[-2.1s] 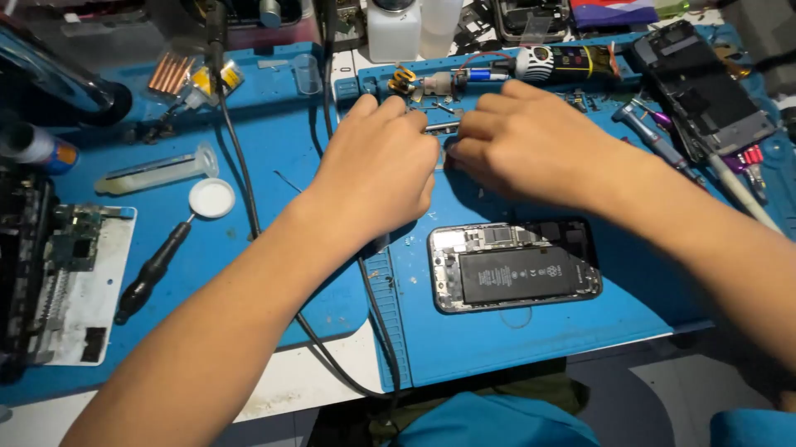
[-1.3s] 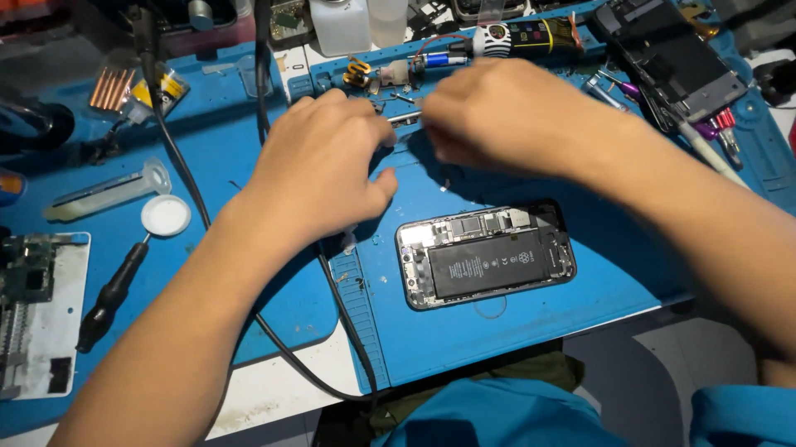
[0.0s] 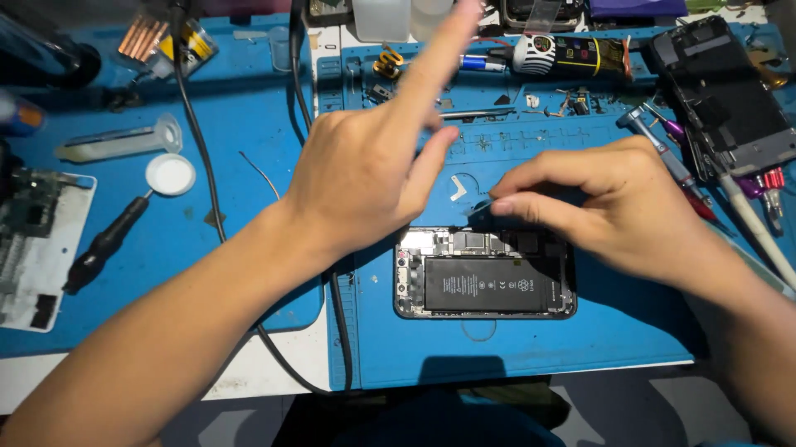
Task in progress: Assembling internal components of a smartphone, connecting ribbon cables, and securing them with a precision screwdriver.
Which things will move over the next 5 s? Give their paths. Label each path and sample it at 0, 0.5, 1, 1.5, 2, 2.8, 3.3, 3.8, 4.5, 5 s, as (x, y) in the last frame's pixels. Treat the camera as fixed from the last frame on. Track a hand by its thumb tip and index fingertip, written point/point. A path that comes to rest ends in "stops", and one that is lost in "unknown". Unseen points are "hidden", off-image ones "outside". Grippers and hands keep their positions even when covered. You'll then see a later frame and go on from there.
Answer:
notched metal shield plate: (480, 209) (492, 178) (476, 239) (477, 240) (472, 242) (481, 237) (503, 141) stops
left hand: (451, 131)/(453, 26) (490, 190)/(502, 179) (459, 205)/(458, 209) (453, 236)/(447, 245) (444, 234)/(443, 246) (451, 213)/(460, 218) (409, 62)/outside (447, 189)/(435, 192) (419, 202)/(438, 197) (412, 191)/(440, 183)
right hand: (499, 210)/(496, 202) (509, 187)/(501, 161) (501, 237)/(481, 234) (498, 239)/(503, 243) (488, 257)/(484, 241) (497, 255)/(500, 255) (523, 147)/(523, 141) (522, 161)/(511, 145) (535, 191)/(496, 173) (521, 199)/(492, 179)

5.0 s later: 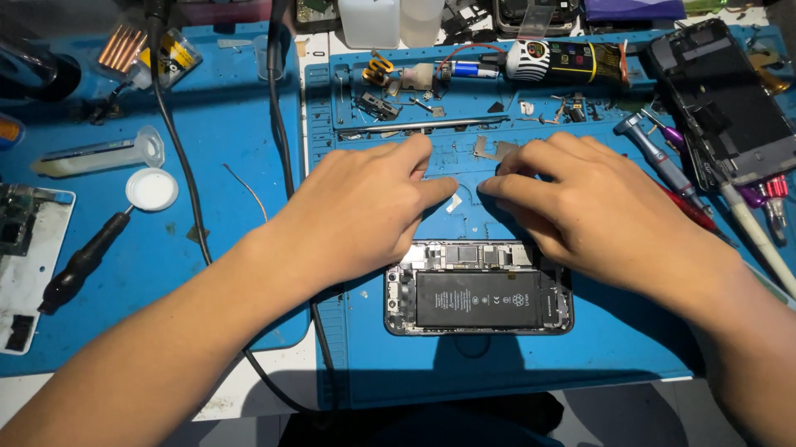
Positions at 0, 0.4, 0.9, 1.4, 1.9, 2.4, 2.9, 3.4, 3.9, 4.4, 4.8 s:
left hand: (404, 203)/(433, 195) (402, 222)/(443, 196) (430, 178)/(419, 175) (424, 180)/(440, 177) (435, 192)/(467, 153) (447, 198)/(482, 162) (433, 183)/(482, 148) (431, 197)/(431, 201) (427, 204)/(434, 210) (460, 195)/(469, 183) (453, 172)/(461, 163)
right hand: (517, 211)/(487, 190) (516, 214)/(490, 190) (526, 212)/(488, 187) (517, 198)/(487, 179) (521, 194)/(488, 175) (662, 122)/(680, 112) (622, 179)/(613, 137) (583, 188)/(566, 154) (576, 190)/(563, 153) (571, 189)/(560, 153) (566, 191)/(554, 159)

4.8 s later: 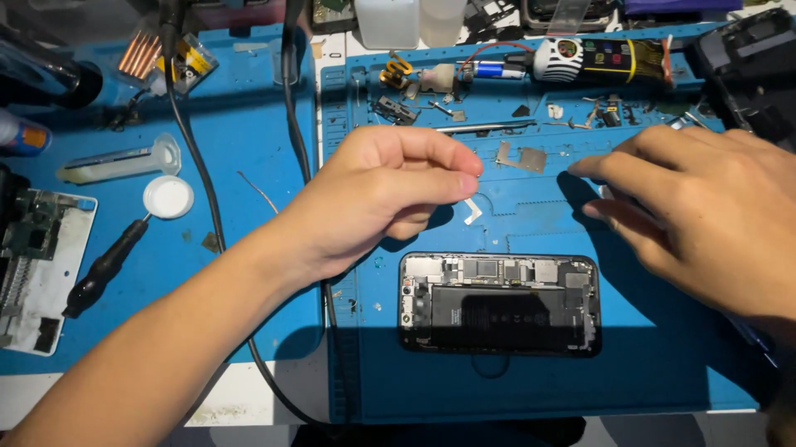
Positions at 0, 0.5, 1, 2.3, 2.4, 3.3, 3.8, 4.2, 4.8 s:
left hand: (470, 188)/(479, 178) (475, 188)/(481, 183) (472, 179)/(481, 182) (465, 160)/(447, 198) (468, 158)/(449, 201) (464, 162)/(442, 187) (469, 171)/(462, 165) (446, 164)/(462, 145) (454, 188)/(447, 182)
right hand: (594, 204)/(582, 170) (596, 211)/(579, 167) (592, 213)/(581, 170) (596, 220)/(579, 171) (596, 221)/(577, 171) (586, 228)/(576, 176) (584, 229)/(574, 179) (578, 223)/(567, 177) (555, 212)/(519, 179)

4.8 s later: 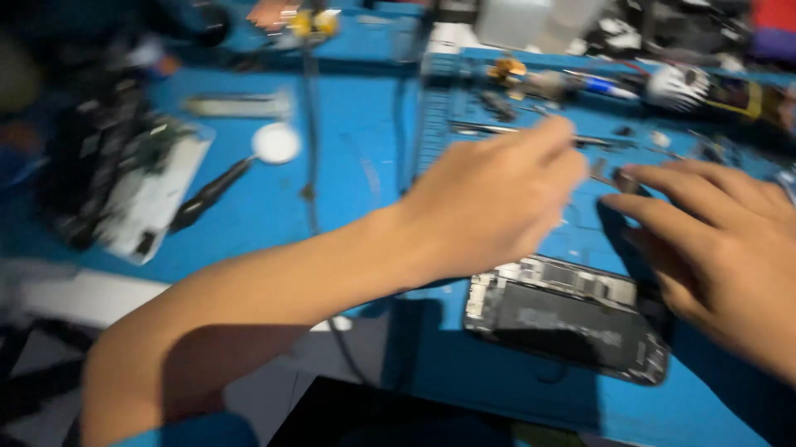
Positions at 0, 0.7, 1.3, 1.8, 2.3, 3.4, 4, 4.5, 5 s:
notched metal shield plate: (614, 178) (616, 185) (617, 192) (607, 222) (610, 220) (604, 203) (614, 203) (607, 203) (601, 202)
left hand: (553, 194)/(551, 186) (542, 208)/(553, 201) (560, 222)/(550, 197) (594, 223)/(599, 212) (600, 212)/(591, 209) (586, 152)/(517, 172) (596, 178)/(488, 203) (511, 252)/(570, 286) (558, 252)/(563, 268)
right hand: (640, 240)/(609, 200) (630, 214)/(610, 191) (637, 216)/(622, 172) (635, 233)/(641, 166) (627, 223)/(621, 211) (632, 212)/(636, 207) (627, 216)/(630, 214) (632, 214)/(625, 199) (656, 197)/(653, 188)

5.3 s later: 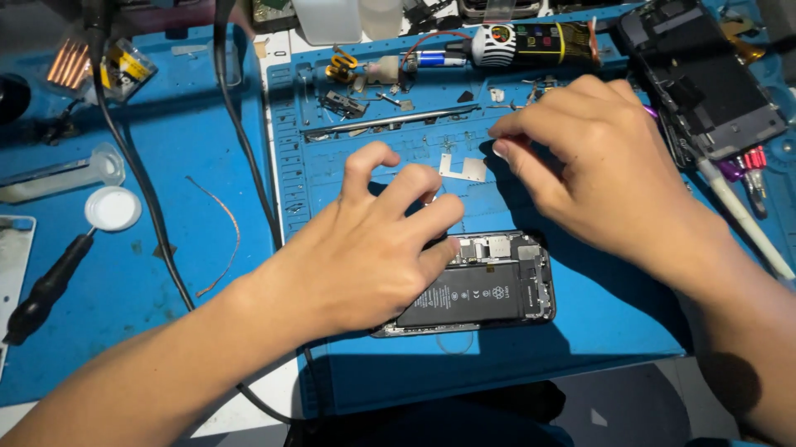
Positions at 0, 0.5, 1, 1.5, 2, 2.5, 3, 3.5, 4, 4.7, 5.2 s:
black phone display assembly: (701, 77) (701, 77) (701, 77) (701, 77) (722, 68) (750, 47) (669, 89) (706, 67) (687, 37) stops
silver-blue precision screwdriver: (646, 144) (646, 144) (646, 144) (646, 144) (646, 144) (646, 144) (646, 144) (646, 144) (615, 119) (598, 106) (450, 98)
left hand: (445, 238)/(428, 245) (407, 176)/(409, 163) (450, 199)/(427, 177) (428, 188)/(407, 153) (418, 177)/(415, 109) (423, 189)/(431, 118) (432, 185)/(415, 65) (445, 206)/(445, 107) (437, 203)/(435, 92) (437, 201)/(431, 90) (399, 156)/(415, 151)
right hand: (507, 147)/(502, 136) (488, 192)/(482, 156) (635, 65)/(648, 45) (756, 242)/(761, 198) (697, 137)/(755, 90) (753, 80)/(785, 27) (702, 116)/(706, 73) (715, 106)/(751, 69) (671, 145)/(651, 146) (586, 67)/(577, 57) (477, 68)/(462, 50)

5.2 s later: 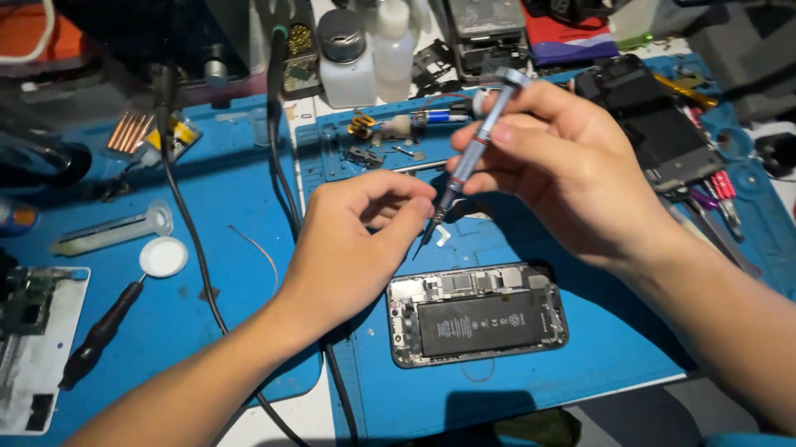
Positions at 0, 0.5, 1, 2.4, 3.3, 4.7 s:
silver-blue precision screwdriver: (473, 155) (502, 166) (499, 167) (497, 175) (530, 141) (517, 159)
left hand: (428, 203)/(440, 198) (433, 209)/(447, 203) (447, 213)/(434, 190) (433, 200)/(436, 211) (439, 236)/(448, 231) (422, 197)/(424, 212)
right hand: (493, 131)/(479, 117) (520, 154)/(530, 122) (517, 151)/(539, 139) (513, 165)/(535, 148) (545, 128)/(560, 107) (529, 169)/(553, 124)

